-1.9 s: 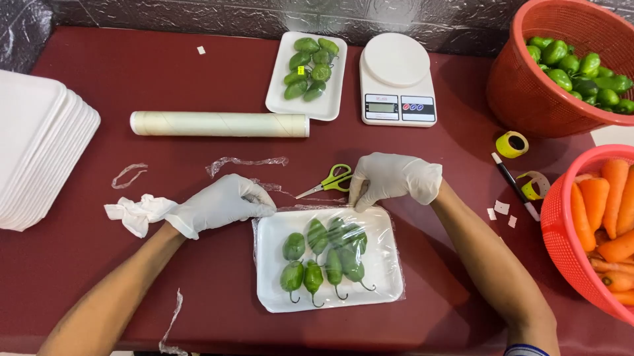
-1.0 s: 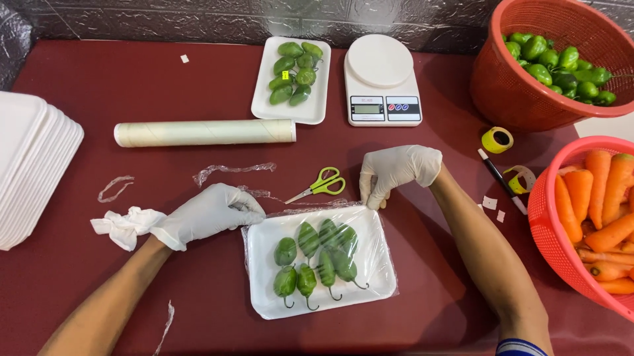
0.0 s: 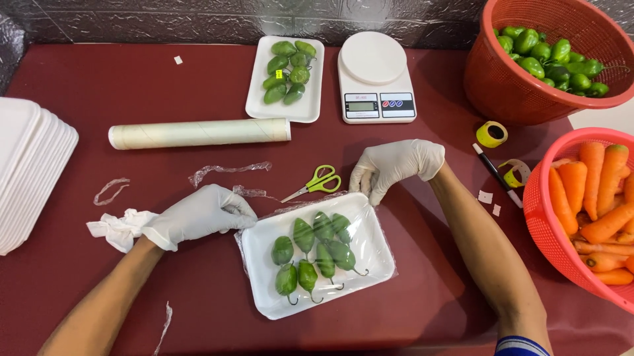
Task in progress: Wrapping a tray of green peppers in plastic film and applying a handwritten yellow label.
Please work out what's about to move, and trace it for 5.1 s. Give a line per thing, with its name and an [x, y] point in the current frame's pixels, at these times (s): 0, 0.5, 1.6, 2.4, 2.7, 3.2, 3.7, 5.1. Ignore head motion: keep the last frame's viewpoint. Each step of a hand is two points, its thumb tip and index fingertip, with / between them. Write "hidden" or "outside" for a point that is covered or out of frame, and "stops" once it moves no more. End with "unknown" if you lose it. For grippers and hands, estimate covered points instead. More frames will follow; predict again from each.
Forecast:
film-wrapped white tray of green peppers: [316, 256] [312, 257] [311, 248] [310, 240] stops
green-handled scissors: [316, 183] [316, 183] [316, 183] [316, 183] [316, 183] [316, 183] [316, 183] [310, 167]
left hand: [249, 225]/[253, 224] [245, 236]/[244, 241] [239, 246]/[239, 251] [240, 248]/[239, 252] [240, 251]/[239, 254] [241, 251]/[240, 252] [241, 251]/[240, 252] [253, 239]/[261, 246]
right hand: [372, 210]/[351, 201] [362, 200]/[340, 186] [359, 207]/[340, 177] [346, 188]/[344, 181] [345, 183]/[343, 179] [365, 200]/[361, 193] [382, 216]/[377, 209] [335, 178]/[322, 161]

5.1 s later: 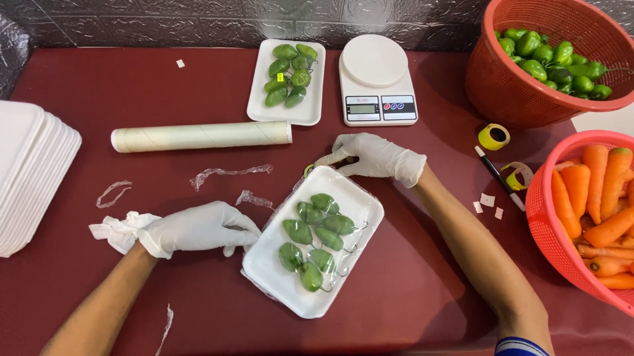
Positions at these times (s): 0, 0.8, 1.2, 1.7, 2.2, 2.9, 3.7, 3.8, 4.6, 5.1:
film-wrapped white tray of green peppers: [313, 241] [316, 244] [316, 244] [317, 246] [315, 232] [302, 217] [303, 227] [303, 230] [291, 245] [296, 250]
green-handled scissors: [309, 170] [332, 149] [350, 145] stops
short scrap of plastic film: [256, 200] [263, 182] [262, 184] [262, 184] hidden hidden hidden hidden hidden hidden
left hand: [253, 242]/[261, 249] [252, 196]/[257, 205] [267, 202]/[282, 182] [273, 219]/[284, 185] [250, 188]/[239, 214] [237, 178]/[236, 180] [258, 192]/[267, 192] [257, 199]/[261, 198] [270, 202]/[293, 200] [280, 198]/[304, 198]
right hand: [335, 180]/[322, 163] [359, 146]/[349, 145] [369, 167]/[363, 140] [377, 218]/[389, 170] [361, 193]/[362, 156] [378, 180]/[380, 158] [359, 193]/[359, 185] [358, 193]/[360, 187] [329, 183]/[330, 192] [326, 183]/[317, 176]

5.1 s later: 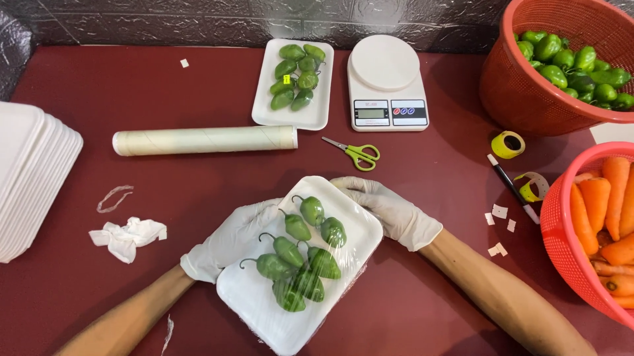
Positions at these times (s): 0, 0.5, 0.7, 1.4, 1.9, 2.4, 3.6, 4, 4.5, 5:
film-wrapped white tray of green peppers: [300, 264] [299, 253] [299, 248] [303, 246] [305, 241] [302, 249] [296, 262] [296, 264] [297, 264] [300, 258]
left hand: [285, 211]/[309, 211] [282, 206]/[302, 204] [281, 206]/[302, 207] [281, 197]/[300, 203] [281, 197]/[302, 197] [278, 193]/[297, 203] [268, 191]/[289, 205] [269, 191]/[291, 206] stops
right hand: [332, 194]/[323, 186] [351, 178]/[339, 191] [350, 170]/[327, 188] [362, 163]/[355, 196] [358, 174]/[332, 179] [357, 176]/[324, 185] [344, 195]/[347, 206] [340, 203]/[333, 199] [338, 202]/[332, 196] [339, 193]/[333, 194]

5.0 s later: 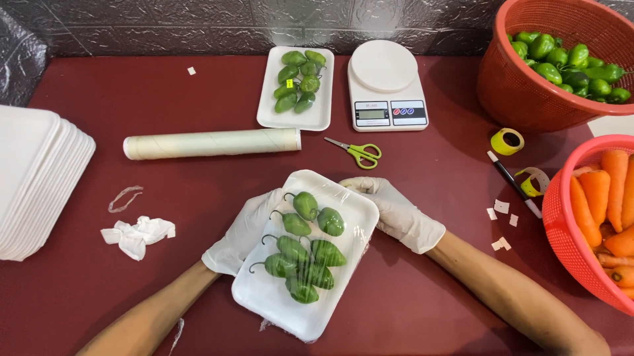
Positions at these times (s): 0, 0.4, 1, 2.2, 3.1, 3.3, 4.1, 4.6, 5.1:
film-wrapped white tray of green peppers: [305, 254] [301, 244] [301, 243] [301, 247] [306, 242] stops
left hand: [274, 188]/[299, 204] [274, 188]/[285, 211] [276, 195]/[289, 211] [256, 178]/[269, 188] [257, 200]/[267, 200] [260, 201]/[270, 201] [262, 204]/[272, 197] [265, 176]/[279, 165] [262, 177]/[278, 161]
right hand: [342, 189]/[336, 191] [346, 179]/[355, 211] [349, 176]/[327, 179] [356, 166]/[342, 174] [353, 169]/[350, 182] [350, 171]/[349, 179] [346, 172]/[340, 172] [348, 171]/[334, 184] [345, 175]/[340, 185]

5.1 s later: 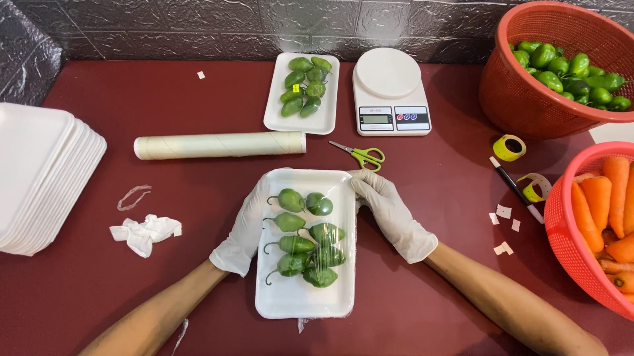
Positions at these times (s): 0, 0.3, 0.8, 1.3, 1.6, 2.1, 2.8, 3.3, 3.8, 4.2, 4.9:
film-wrapped white tray of green peppers: [307, 243] [309, 245] [312, 243] [315, 253] [315, 258] [311, 236] [330, 238] [328, 233] [329, 241] [329, 248] [322, 274]
left hand: [267, 180]/[283, 165] [265, 170]/[284, 172] [262, 171]/[282, 169] [271, 178]/[291, 172] [275, 182]/[297, 174] [260, 175]/[277, 173] [274, 173]/[294, 180] [272, 181]/[290, 178] [277, 187]/[294, 186] [279, 197]/[294, 191] [295, 204]/[311, 192]
right hand: [349, 180]/[343, 190] [349, 181]/[343, 189] [352, 180]/[344, 184] [343, 179]/[333, 190] [338, 179]/[331, 195] [339, 188]/[336, 187] [346, 183]/[347, 175] [341, 175]/[331, 177] [337, 183]/[331, 180] [334, 187]/[328, 190] [323, 214]/[321, 203]

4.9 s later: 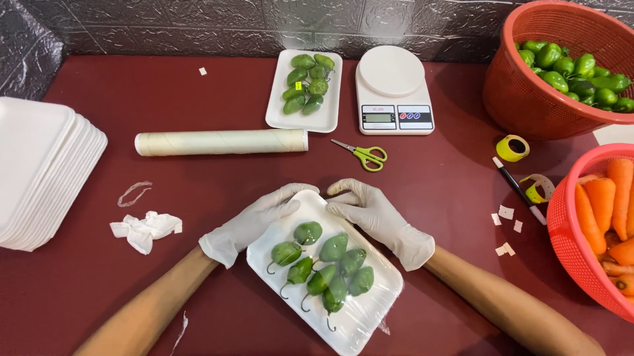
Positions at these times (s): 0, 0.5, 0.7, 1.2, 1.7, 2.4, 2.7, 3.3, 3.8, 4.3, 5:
film-wrapped white tray of green peppers: [325, 271] [327, 261] [325, 262] [321, 252] [324, 252] [326, 266] [326, 273] [316, 259] [318, 267] [315, 265] [312, 261]
left hand: [298, 200]/[314, 189] [295, 196]/[311, 184] [296, 194]/[312, 186] [288, 189]/[304, 177] [286, 187]/[303, 177] [305, 215]/[316, 204] [309, 230]/[317, 224] [299, 212]/[303, 208] [301, 221]/[306, 216] [301, 218]/[307, 214] [297, 212]/[304, 210]
right hand: [327, 211]/[324, 200] [320, 210]/[313, 207] [325, 207]/[314, 201] [339, 207]/[335, 207] [332, 207]/[328, 207] [328, 234]/[323, 223] [328, 236]/[323, 230] [344, 214]/[343, 211] [348, 216]/[342, 212] [343, 224]/[336, 224] [346, 224]/[338, 225]

